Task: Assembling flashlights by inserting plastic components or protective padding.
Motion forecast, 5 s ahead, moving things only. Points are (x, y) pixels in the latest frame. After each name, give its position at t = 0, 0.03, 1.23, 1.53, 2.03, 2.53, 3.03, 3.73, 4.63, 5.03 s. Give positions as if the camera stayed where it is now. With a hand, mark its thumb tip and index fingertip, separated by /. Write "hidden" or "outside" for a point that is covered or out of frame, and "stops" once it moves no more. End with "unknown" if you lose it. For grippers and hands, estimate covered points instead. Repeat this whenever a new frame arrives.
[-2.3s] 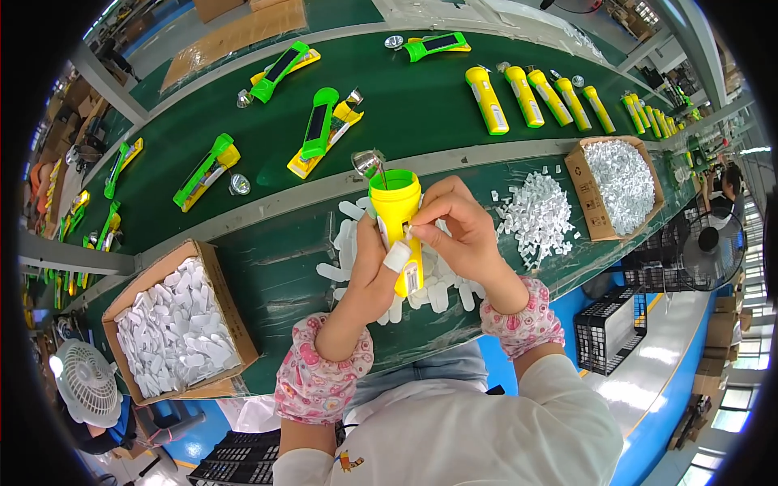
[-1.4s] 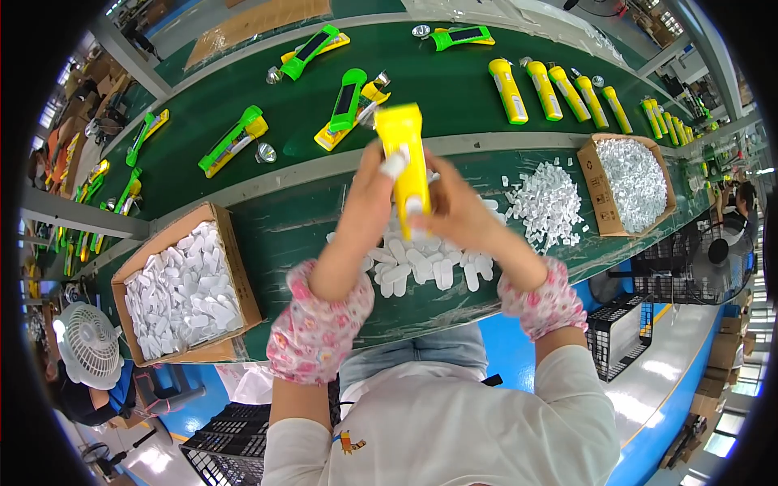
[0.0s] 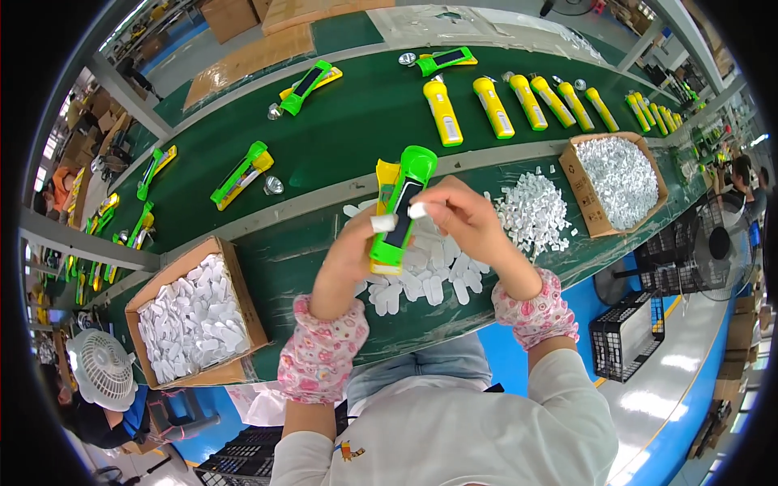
yellow and green flashlight: (400, 209) (402, 208) (363, 215) (347, 212) (331, 217) (330, 210) (342, 208) (327, 209) (370, 212) (356, 210)
white oval plastic strip: (417, 210) (414, 217) (366, 221) hidden hidden hidden hidden hidden hidden hidden
left hand: (386, 214)/(397, 202) (393, 220)/(406, 206) (346, 206)/(373, 186) (339, 209)/(360, 193) (335, 209)/(338, 193) (347, 204)/(351, 194) (338, 197)/(367, 181) (318, 192)/(348, 188) (370, 202)/(381, 182) (362, 211)/(364, 188)
right hand: (431, 212)/(424, 206) (428, 216)/(420, 209) (390, 228)/(410, 173) (383, 231)/(384, 196) (378, 226)/(369, 205) (382, 236)/(362, 209) (392, 236)/(371, 209) (523, 188)/(524, 184) (455, 192)/(452, 186) (380, 203)/(374, 194)

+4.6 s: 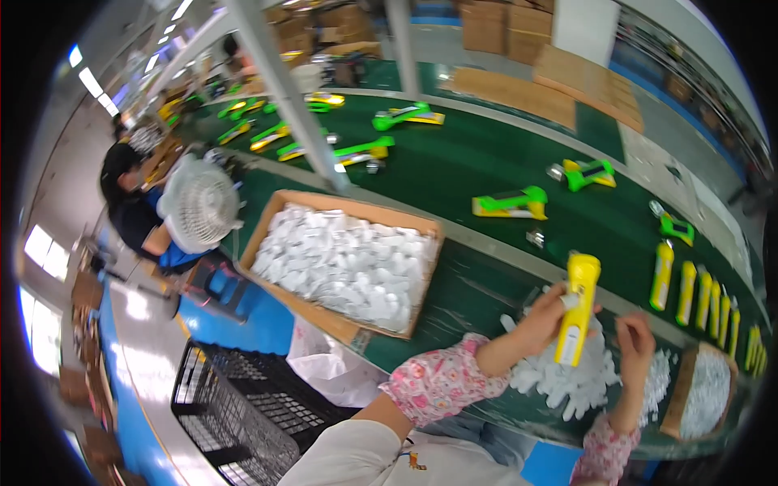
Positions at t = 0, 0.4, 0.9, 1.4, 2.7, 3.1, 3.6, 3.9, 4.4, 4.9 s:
yellow and green flashlight: (577, 307) (572, 299) (568, 295) (599, 227) (623, 241) stops
yellow and green flashlight: (676, 228) (676, 228) (676, 228) (676, 228) (571, 295) (565, 303) (571, 310) (579, 324) (573, 315) (573, 305)
white oval plastic strip: hidden hidden hidden hidden hidden hidden (603, 337) (591, 330) (581, 325) (576, 321)
left hand: (574, 297)/(584, 285) (564, 299)/(571, 281) (563, 306)/(561, 278) (600, 210)/(599, 213) (554, 282)/(566, 280) (550, 291)/(563, 290) (550, 287)/(576, 289) (566, 309)/(586, 303) (568, 324)/(579, 300) (566, 323)/(568, 289)
right hand: (619, 328)/(620, 322) (583, 304)/(586, 295) (573, 295)/(598, 273) (690, 247)/(696, 233) (598, 336)/(608, 318) (580, 332)/(589, 326) (612, 330)/(611, 320) (601, 333)/(607, 318) (581, 334)/(590, 321) (572, 334)/(587, 310)

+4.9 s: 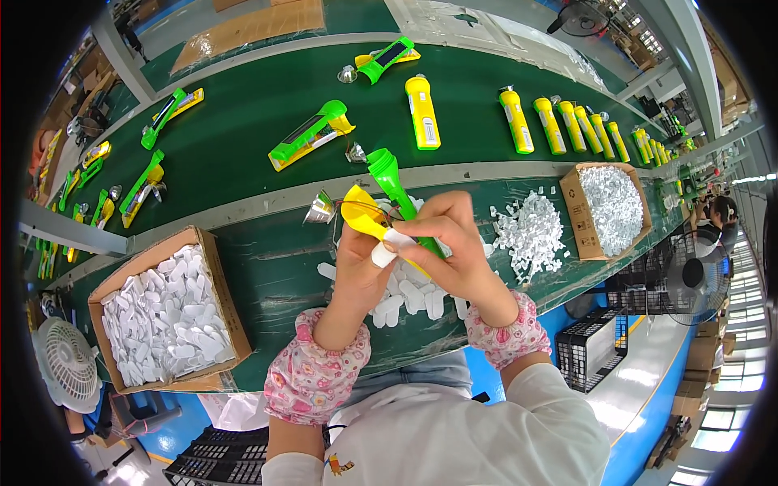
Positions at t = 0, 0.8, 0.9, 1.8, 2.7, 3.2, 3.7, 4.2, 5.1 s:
yellow and green flashlight: (389, 219) (354, 226) (351, 228) (347, 231) (401, 236) (434, 208) (511, 110) (523, 117) (523, 117)
yellow and green flashlight: (310, 134) (310, 134) (310, 134) (310, 134) (310, 134) (310, 134) (340, 128) (399, 178) (377, 220)
left hand: (391, 244)/(376, 201) (330, 223)/(339, 205) (333, 222)/(348, 207) (305, 204)/(342, 201) (403, 252)/(392, 214) (387, 186)/(390, 165) (329, 148)/(322, 118) (386, 208)/(369, 174) (377, 214)/(397, 196)
right hand: (406, 252)/(404, 220) (386, 254)/(378, 215) (383, 257)/(376, 215) (488, 213)/(496, 208) (415, 244)/(417, 232) (392, 265)/(406, 192) (493, 126)/(510, 119) (439, 178)/(448, 166) (444, 235)/(446, 222)

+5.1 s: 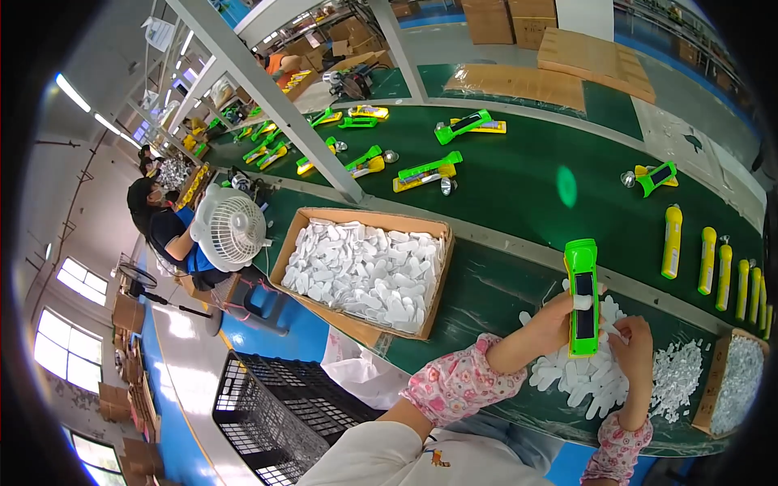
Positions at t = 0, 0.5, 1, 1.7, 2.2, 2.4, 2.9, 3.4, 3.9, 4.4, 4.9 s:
yellow and green flashlight: (582, 298) (595, 305) (603, 336) (583, 300) (573, 299) (577, 300) (571, 293) (554, 292) (586, 309) (588, 315) (587, 319)
white oval plastic strip: (611, 328) (632, 325) (605, 329) hidden hidden hidden hidden hidden hidden hidden hidden
left hand: (586, 293)/(602, 287) (585, 286)/(608, 295) (596, 319)/(616, 304) (567, 286)/(580, 274) (563, 288)/(579, 283) (573, 290)/(585, 282) (554, 273)/(579, 281) (545, 265)/(563, 268) (580, 284)/(600, 283) (586, 297)/(602, 291) (589, 319)/(597, 297)
right hand: (613, 340)/(620, 330) (643, 329)/(643, 324) (602, 332)/(617, 312) (596, 329)/(607, 303) (578, 337)/(591, 305) (579, 340)/(591, 306) (569, 347)/(574, 320) (655, 348)/(659, 334) (660, 351)/(658, 338) (652, 345)/(654, 341) (604, 326)/(607, 315)

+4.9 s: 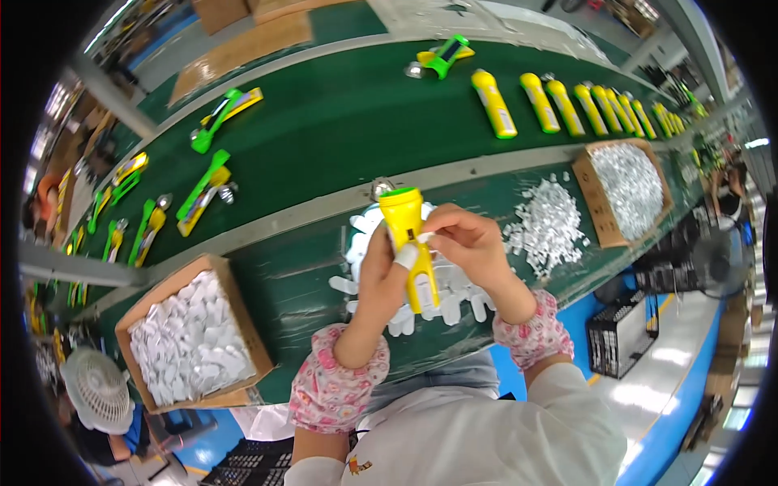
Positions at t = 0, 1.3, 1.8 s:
yellow and green flashlight: (410, 247) (344, 134) (353, 131)
yellow and green flashlight: (446, 55) (470, 58) (443, 88)
left hand: (410, 246)/(406, 218) (339, 117)/(345, 115) (404, 160)/(394, 151)
right hand: (433, 242)/(427, 231) (488, 54)/(483, 40) (471, 108)/(464, 86)

